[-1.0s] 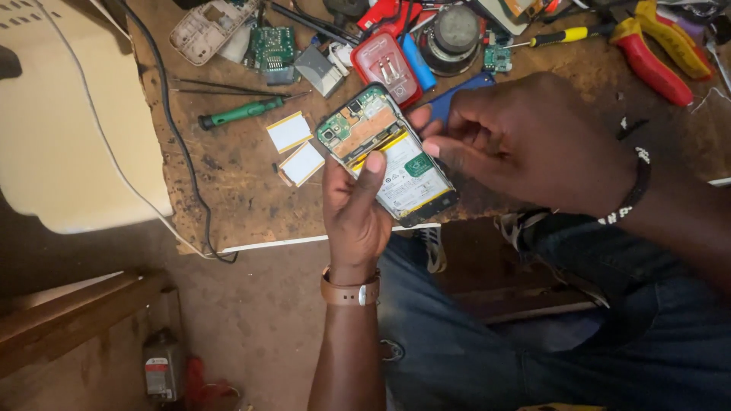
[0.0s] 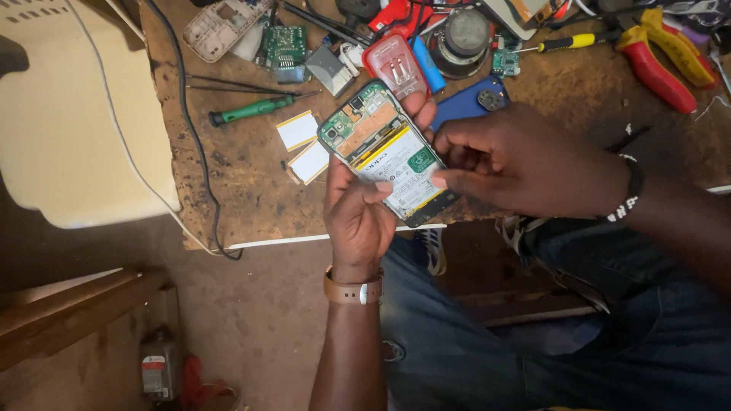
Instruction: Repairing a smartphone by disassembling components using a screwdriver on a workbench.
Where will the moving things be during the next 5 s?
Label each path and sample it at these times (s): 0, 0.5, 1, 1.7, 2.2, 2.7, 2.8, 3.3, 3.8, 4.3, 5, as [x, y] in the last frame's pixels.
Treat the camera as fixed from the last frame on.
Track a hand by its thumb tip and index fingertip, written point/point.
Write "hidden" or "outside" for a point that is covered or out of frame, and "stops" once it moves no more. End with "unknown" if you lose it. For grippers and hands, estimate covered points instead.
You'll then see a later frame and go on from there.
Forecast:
opened smartphone with yellow screen film: [387, 152] [395, 152] [393, 126] [401, 132] [398, 110] [351, 130] [342, 131] [356, 125] [291, 129] [302, 127] [303, 127]
red SIM card tray: hidden hidden hidden hidden hidden hidden hidden hidden [403, 138] [403, 138] [442, 117]
black plastic motherboard cover: hidden hidden hidden hidden hidden [456, 139] [456, 139] [456, 139] [456, 139] [441, 152] [457, 138]
left hand: [392, 182]/[378, 101] [380, 180]/[373, 110] [399, 157]/[376, 109] [402, 159]/[382, 112] [413, 163]/[334, 94] [358, 182]/[360, 86] [341, 181]/[349, 81] [352, 165]/[360, 84] [302, 159]/[282, 100] [297, 160]/[295, 96] [273, 163]/[287, 93]
right hand: [436, 188]/[450, 176] [435, 184]/[440, 182] [438, 174]/[437, 160] [439, 169]/[434, 157] [437, 159]/[429, 128] [408, 254]/[383, 175] [416, 241]/[392, 182] [471, 132]/[453, 103] [510, 109]/[491, 73] [448, 151]/[432, 128] [489, 130]/[467, 118]

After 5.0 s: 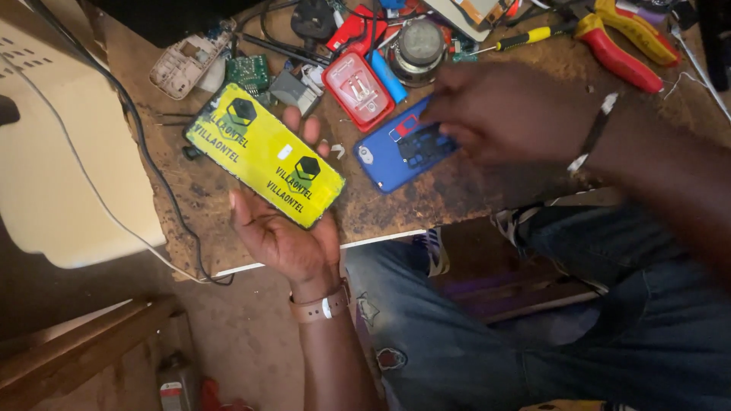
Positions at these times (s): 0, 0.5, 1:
right hand: [455, 134]/[432, 125] [497, 90]/[484, 84] [459, 106]/[462, 96]

